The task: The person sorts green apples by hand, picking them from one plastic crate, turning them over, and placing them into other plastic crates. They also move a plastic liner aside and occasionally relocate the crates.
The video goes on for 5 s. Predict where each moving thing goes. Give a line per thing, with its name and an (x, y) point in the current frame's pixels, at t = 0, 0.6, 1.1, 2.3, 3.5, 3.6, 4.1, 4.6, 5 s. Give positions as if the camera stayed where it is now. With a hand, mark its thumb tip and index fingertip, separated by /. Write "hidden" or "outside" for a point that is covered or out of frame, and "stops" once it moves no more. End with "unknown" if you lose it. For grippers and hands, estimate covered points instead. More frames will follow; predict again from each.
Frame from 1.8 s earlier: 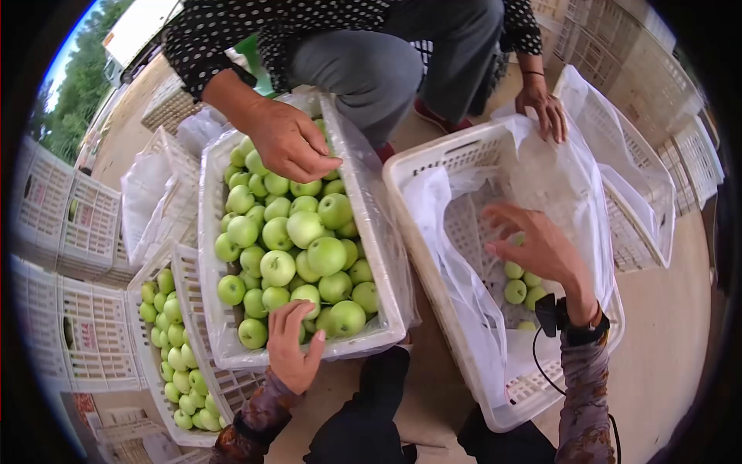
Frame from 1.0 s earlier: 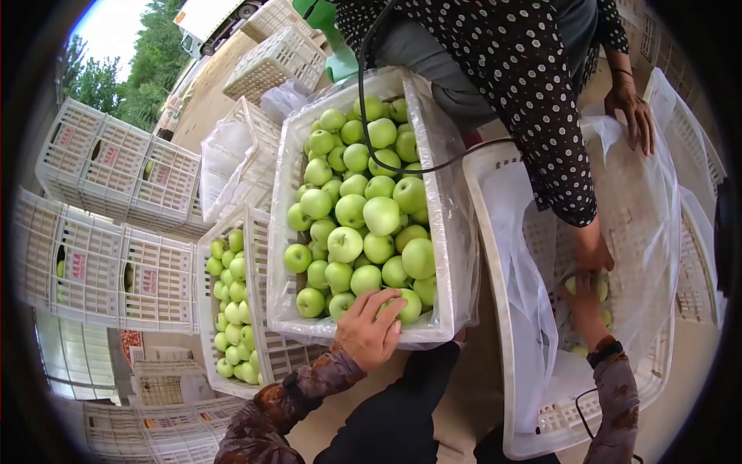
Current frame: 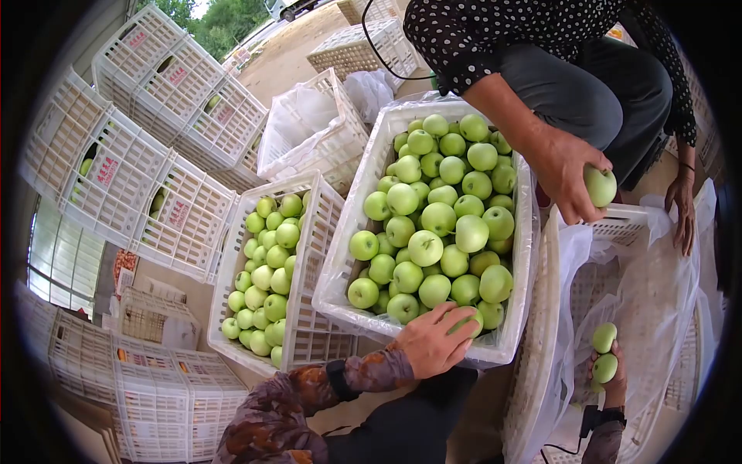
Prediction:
green apple: (466, 321) (397, 271) (379, 281) (380, 294) stops
green apple: (604, 338) (466, 331) (460, 288) stops
green apple: (604, 369) (483, 289) (494, 279) stops
green apple: hidden (590, 358) (590, 358) (602, 355) (489, 179) (467, 176) (391, 134) (398, 132) (394, 142)
left hand: (464, 341)/(476, 322) (406, 278)/(403, 254) (387, 297)/(374, 258) (380, 299)/(381, 272) (476, 191)/(467, 153) (485, 194)/(473, 154) (401, 137)/(386, 121) (396, 146)/(393, 119) (396, 136)/(380, 129)
right hand: (617, 338)/(600, 340) (451, 301)/(459, 266) (466, 322)/(465, 275) (590, 364)/(613, 342) (505, 150)/(485, 159) (487, 152)/(465, 161) (471, 232)/(482, 210) stops

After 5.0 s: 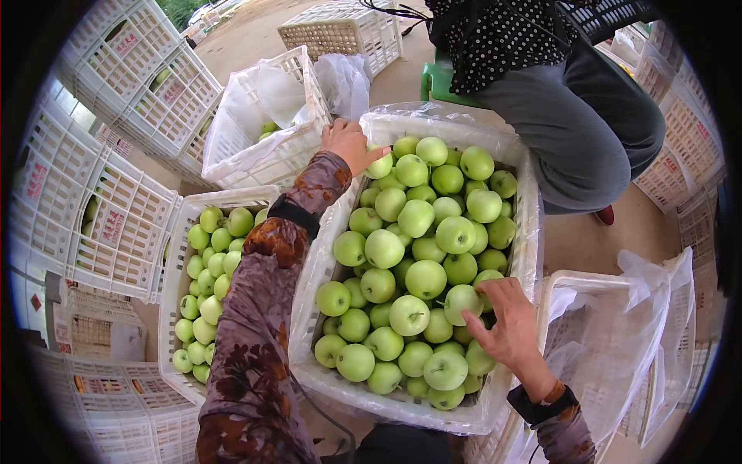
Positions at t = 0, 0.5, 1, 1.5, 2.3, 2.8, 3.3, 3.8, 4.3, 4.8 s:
white plastic liner: (609, 348) (609, 348) (609, 348) (565, 373) (590, 372) stops
green apple: (378, 164) (375, 180) (379, 186) hidden hidden hidden hidden hidden hidden hidden
green apple: hidden hidden hidden (540, 435) (576, 409) (524, 440) (485, 445) outside outside (337, 463)
left hand: (381, 156)/(360, 142) (379, 177)/(366, 164) (378, 186)/(377, 168) (363, 178)/(365, 149) (442, 456)/(447, 435) outside/(535, 406) (470, 438)/(498, 408) outside/(414, 444) (393, 459)/(394, 439) (350, 459)/(359, 427)
right hand: (467, 316)/(483, 291) (470, 313)/(484, 290) (475, 313)/(490, 289) (551, 414)/(554, 408) (557, 428)/(576, 397) (514, 444)/(546, 415) (480, 463)/(506, 415) outside/(421, 449) outside/(396, 452) outside

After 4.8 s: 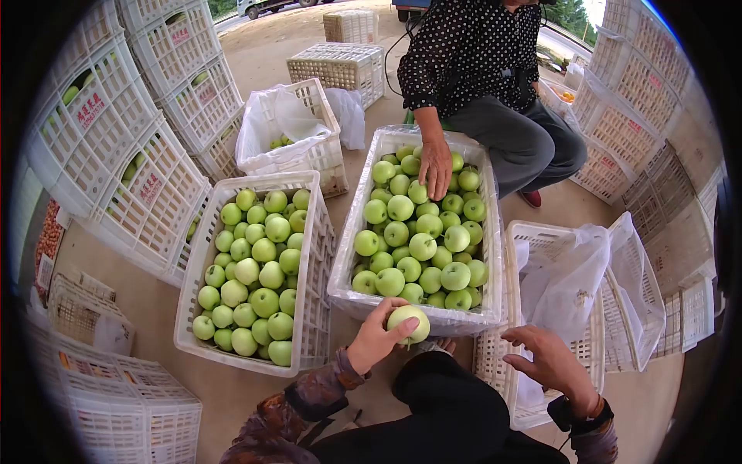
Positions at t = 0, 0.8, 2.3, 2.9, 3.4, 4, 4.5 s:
green apple: (408, 324) (395, 243) (459, 275) (464, 273) (467, 271) (455, 261) hidden
left hand: (415, 321)/(411, 307) (393, 259)/(396, 229) (458, 295)/(457, 259) (465, 285)/(460, 258) (462, 290)/(467, 257) (446, 284)/(459, 256) (444, 287)/(447, 245)
right hand: (505, 361)/(507, 336) (564, 425)/(571, 409) (536, 406)/(540, 402) (477, 276)/(470, 257) (476, 280)/(474, 259) (502, 302)/(500, 275) (537, 422)/(548, 400)

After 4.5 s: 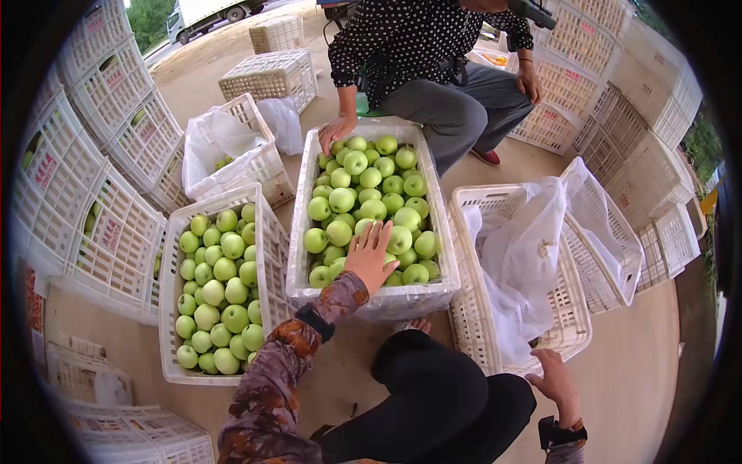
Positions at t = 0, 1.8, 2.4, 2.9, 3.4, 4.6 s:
white plastic crate: (518, 281) hidden hidden (556, 329) (557, 326) (548, 319)
white plastic liner: (522, 264) (522, 264) (529, 282) (537, 302) (531, 332) (520, 329)

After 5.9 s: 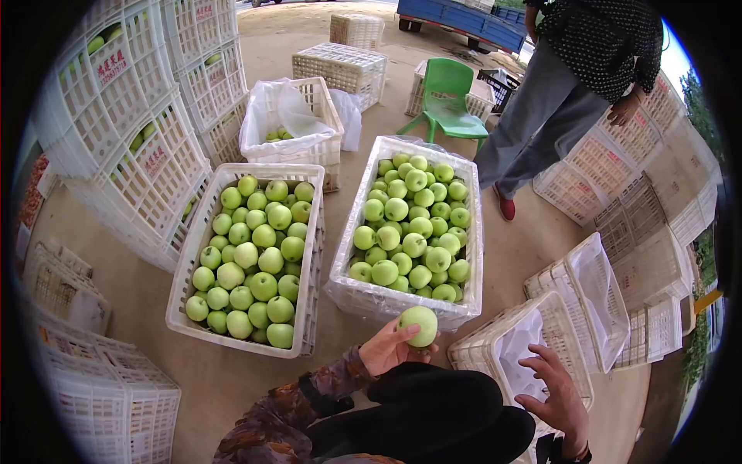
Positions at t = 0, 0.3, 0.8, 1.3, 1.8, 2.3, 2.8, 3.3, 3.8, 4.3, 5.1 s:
green apple: (417, 326) (359, 352) (393, 347) (394, 348) (390, 383) outside outside (359, 431) (215, 268) (237, 314) (243, 314)
left hand: (416, 326)/(430, 319) (357, 345)/(368, 343) (410, 367)/(400, 326) (415, 362)/(401, 329) (407, 370)/(419, 367) outside outside (289, 413)/(356, 417) (199, 253)/(216, 252) (248, 310)/(231, 301) (256, 312)/(235, 301)
right hand: (518, 403)/(524, 364) (497, 421)/(505, 396) (497, 417)/(503, 403) (501, 416)/(506, 405) (503, 421)/(510, 409) (503, 396)/(508, 388) (477, 344)/(480, 343) (478, 369)/(481, 359) (468, 309)/(470, 306) (462, 319)/(463, 312) (472, 316)/(464, 290)

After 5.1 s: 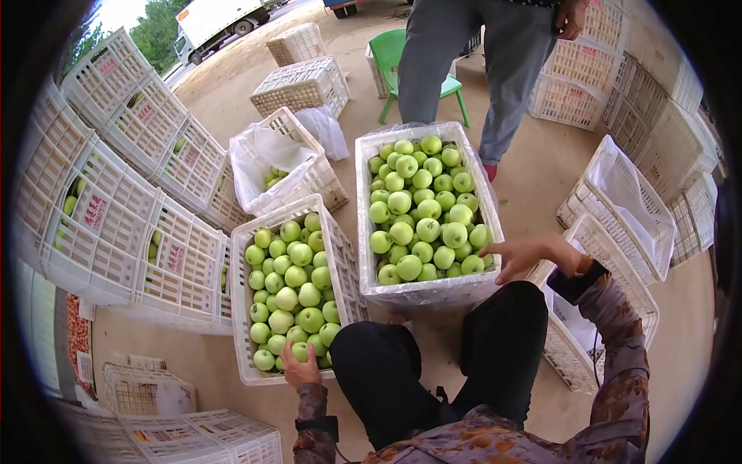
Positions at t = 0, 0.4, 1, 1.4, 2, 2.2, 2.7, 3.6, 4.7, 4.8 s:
green apple: (300, 351) (300, 353) (300, 352) (303, 348) (298, 337) (298, 337) (296, 337) (296, 346) (303, 347) (305, 347)
left hand: (311, 345)/(290, 343) (314, 347)/(293, 342) (313, 345)/(292, 341) (316, 347)/(288, 341) (317, 348)/(287, 330) (314, 347)/(286, 331) (311, 345)/(287, 328) (312, 347)/(284, 337) (314, 344)/(293, 339) (315, 345)/(293, 339)
right hand: (497, 284)/(484, 259) (408, 328)/(392, 305) (385, 459)/(350, 438) (467, 395)/(433, 368) (450, 224)/(445, 212) (404, 211)/(390, 192) (404, 216)/(385, 195) (300, 307)/(268, 291) (322, 321)/(305, 307) (323, 322)/(306, 306)

